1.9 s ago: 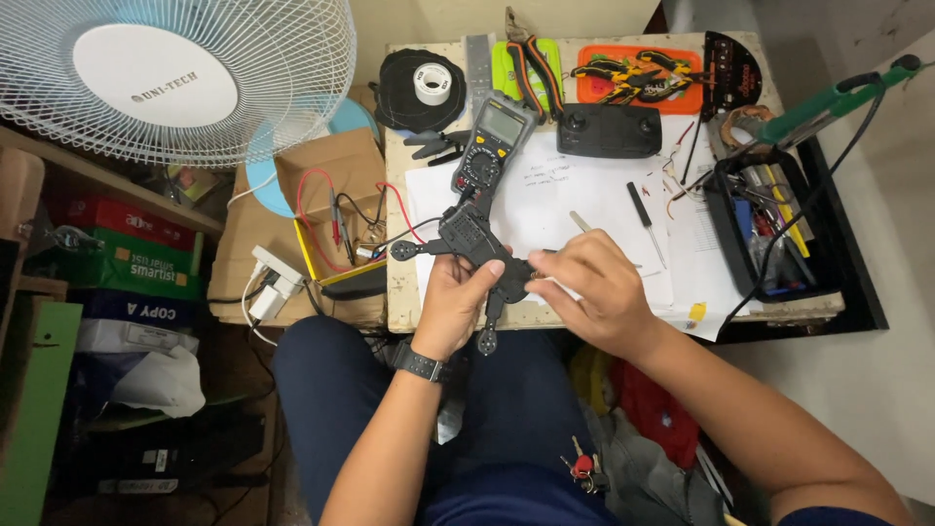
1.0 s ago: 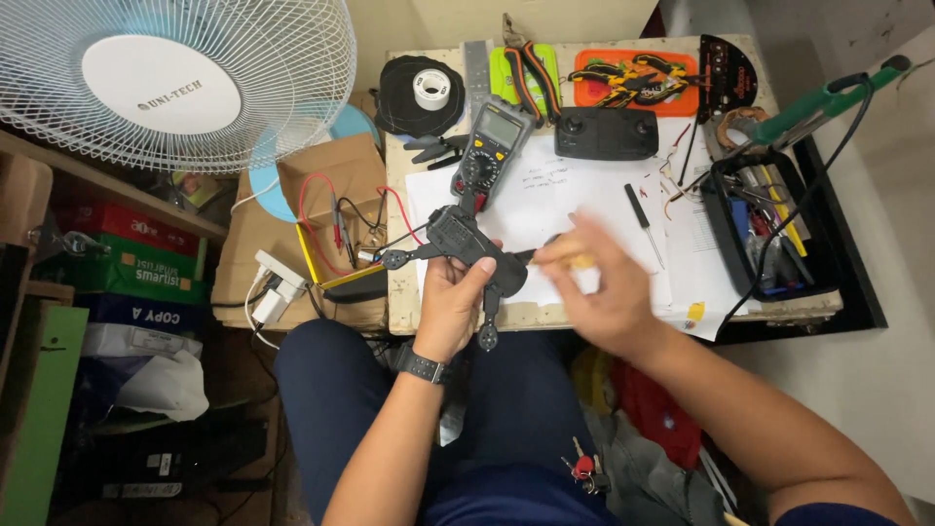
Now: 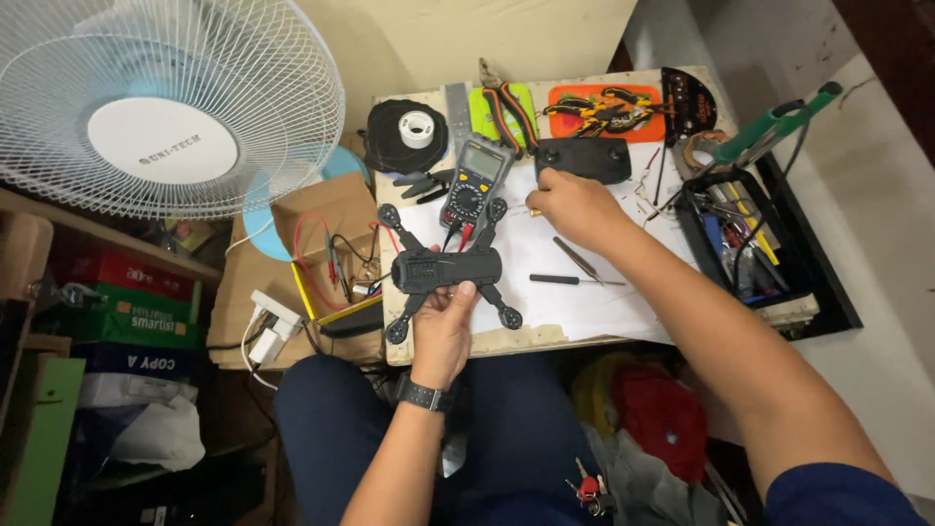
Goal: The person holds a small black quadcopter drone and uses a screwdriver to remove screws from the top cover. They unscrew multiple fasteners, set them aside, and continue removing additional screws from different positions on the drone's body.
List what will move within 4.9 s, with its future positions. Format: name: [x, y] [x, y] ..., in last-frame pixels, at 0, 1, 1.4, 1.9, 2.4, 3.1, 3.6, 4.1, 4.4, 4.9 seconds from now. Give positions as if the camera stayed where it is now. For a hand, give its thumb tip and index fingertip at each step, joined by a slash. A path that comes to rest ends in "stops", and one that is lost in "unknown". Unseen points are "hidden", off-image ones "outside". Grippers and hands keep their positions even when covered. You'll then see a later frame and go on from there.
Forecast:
small gold screwdriver: [536, 212] [522, 281] [518, 290] [533, 259] [535, 255] [515, 270] [500, 282] [503, 279] stops
left hand: [473, 263]/[454, 276] [479, 273]/[469, 273] [480, 278]/[470, 275] [477, 278]/[469, 272] [476, 281]/[472, 277] [478, 281]/[472, 274] [482, 279]/[472, 266] [478, 281]/[468, 266] [480, 278]/[470, 263] [476, 280]/[465, 271]
right hand: [547, 209]/[537, 210] [511, 272]/[505, 278] [512, 277]/[501, 279] [526, 278]/[499, 252] [521, 265]/[531, 224] [492, 290]/[485, 269] [491, 290]/[485, 256] [494, 287]/[489, 254] stops

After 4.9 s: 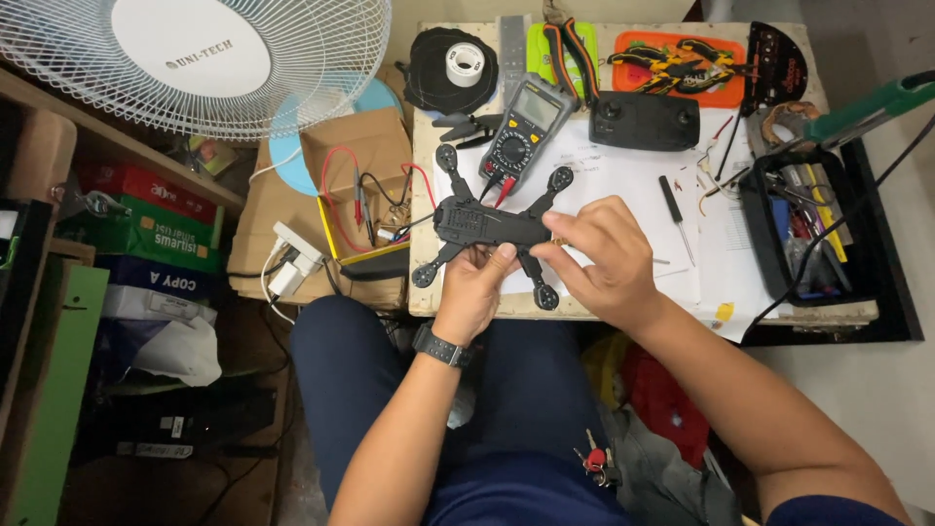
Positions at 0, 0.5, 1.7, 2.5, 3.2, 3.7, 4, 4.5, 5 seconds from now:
small black quadcopter drone: [491, 226] [493, 226] [480, 236] [498, 244] [499, 244] stops
small gold screwdriver: [560, 241] hidden [589, 161] [598, 189] [525, 228] [534, 233] [564, 201] [550, 217] [522, 227]
left hand: [516, 239]/[504, 229] [521, 239]/[509, 231] [492, 251]/[487, 212] [510, 267]/[509, 222] [515, 264]/[514, 266] [517, 261]/[523, 249] [511, 271]/[517, 221] [516, 269]/[522, 223] [513, 270]/[517, 248]
right hand: [543, 244]/[547, 212] [550, 244]/[549, 219] [595, 158]/[591, 161] [584, 197]/[571, 189] [526, 231]/[517, 233] [526, 232]/[515, 232] [560, 211]/[538, 205] [538, 226]/[538, 186] [515, 232]/[511, 204]

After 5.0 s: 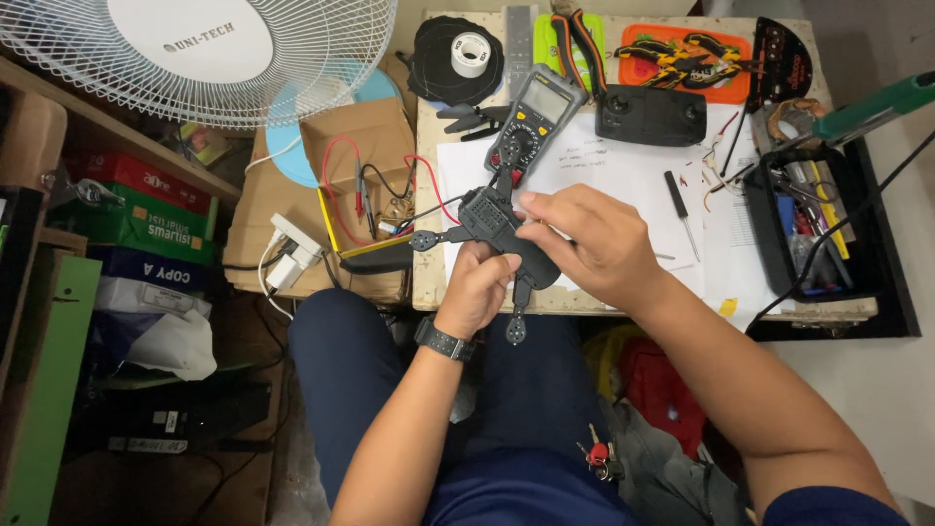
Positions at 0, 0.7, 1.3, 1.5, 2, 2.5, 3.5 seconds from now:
small gold screwdriver: [532, 218] [552, 210] [548, 209] [551, 212] [553, 214] [576, 185] [603, 150]
left hand: [516, 263]/[519, 240] [522, 255]/[517, 265] [520, 253]/[512, 271] [520, 255]/[516, 266] [524, 257]/[527, 252] [521, 257]/[515, 262] [486, 242]/[511, 205]
right hand: [525, 223]/[522, 194] [535, 218]/[533, 177] [534, 217]/[530, 168] [533, 222]/[535, 177] [529, 222]/[530, 183] [531, 219]/[523, 185] [612, 153]/[598, 150]

